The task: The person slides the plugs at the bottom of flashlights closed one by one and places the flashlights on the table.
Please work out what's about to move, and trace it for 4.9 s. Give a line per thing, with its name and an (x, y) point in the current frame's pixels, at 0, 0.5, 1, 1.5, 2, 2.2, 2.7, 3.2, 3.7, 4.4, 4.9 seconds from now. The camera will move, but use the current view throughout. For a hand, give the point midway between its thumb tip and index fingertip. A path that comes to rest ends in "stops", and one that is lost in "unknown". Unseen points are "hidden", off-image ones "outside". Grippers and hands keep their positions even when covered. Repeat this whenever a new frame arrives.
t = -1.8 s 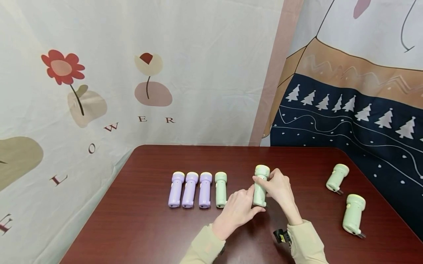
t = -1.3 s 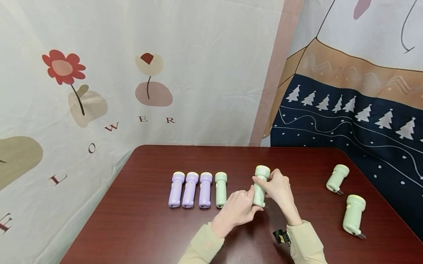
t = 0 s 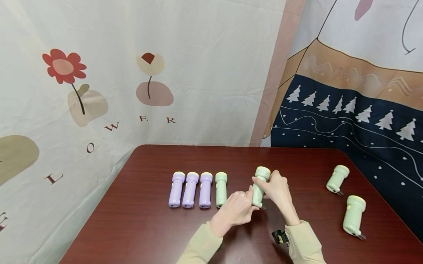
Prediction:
light green flashlight: (260, 187) (259, 186) (259, 186) (259, 186) (259, 187) (259, 188) (258, 189) (258, 191) (254, 191) (239, 189) (235, 190)
left hand: (249, 198) (248, 197) (248, 196) (245, 195) (244, 196) (243, 196) (247, 198) (233, 191) (219, 191) stops
right hand: (255, 181) (254, 180) (255, 178) (255, 178) (255, 179) (255, 180) (254, 182) (253, 184) (248, 184) (233, 180) (230, 182)

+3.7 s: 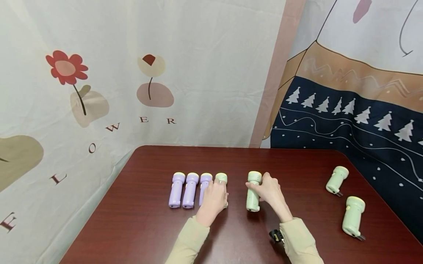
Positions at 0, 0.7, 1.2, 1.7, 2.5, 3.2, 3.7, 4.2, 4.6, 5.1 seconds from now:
light green flashlight: (254, 191) (238, 189) (235, 191) stops
right hand: (248, 184) (233, 181) (230, 182) (226, 185) (234, 184) (314, 163) (334, 177) (332, 181) (331, 181) (324, 178)

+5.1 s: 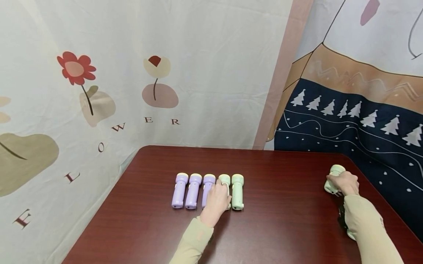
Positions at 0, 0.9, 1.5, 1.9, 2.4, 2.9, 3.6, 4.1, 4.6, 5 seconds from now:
light green flashlight: (334, 179) (300, 169) (279, 176) (268, 179) (260, 182) (258, 183) stops
left hand: (221, 194) (221, 194) (223, 193) (237, 191) (249, 195) (251, 195) (250, 195) (247, 195) stops
right hand: (329, 181) (295, 171) (274, 176) (263, 180) (255, 182) (254, 184) stops

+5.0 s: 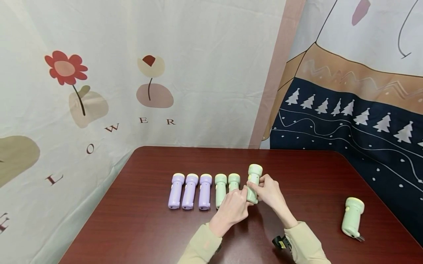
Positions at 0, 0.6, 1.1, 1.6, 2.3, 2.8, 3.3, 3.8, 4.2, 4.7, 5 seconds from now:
light green flashlight: (253, 183) (253, 184) (253, 186) (255, 188) (254, 189) (251, 193) stops
left hand: (242, 195) (242, 196) (241, 197) (241, 198) (235, 194) (231, 196) stops
right hand: (248, 184) (247, 185) (247, 186) (248, 188) (248, 190) (245, 195) (242, 194) (243, 194) (261, 192) (316, 191) (340, 196)

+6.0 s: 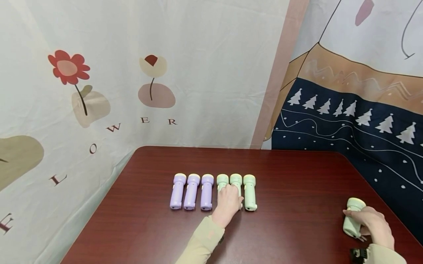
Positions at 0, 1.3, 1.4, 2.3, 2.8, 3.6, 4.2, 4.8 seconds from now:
light green flashlight: (354, 218) (321, 195) (316, 194) (289, 188) (279, 188) (271, 187) (268, 187) (267, 187)
left hand: (233, 197) (233, 196) (233, 197) (234, 197) (238, 195) (257, 199) stops
right hand: (346, 219) (314, 196) (310, 195) (282, 188) (272, 189) (263, 188) (260, 188) (259, 188)

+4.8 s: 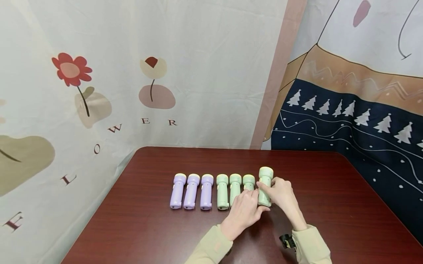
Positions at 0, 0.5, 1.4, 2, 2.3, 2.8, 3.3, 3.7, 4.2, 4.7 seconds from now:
left hand: (258, 201) (257, 203) (255, 203) (253, 203) (253, 202) (254, 203) (254, 203) (255, 204) (255, 206) (244, 198)

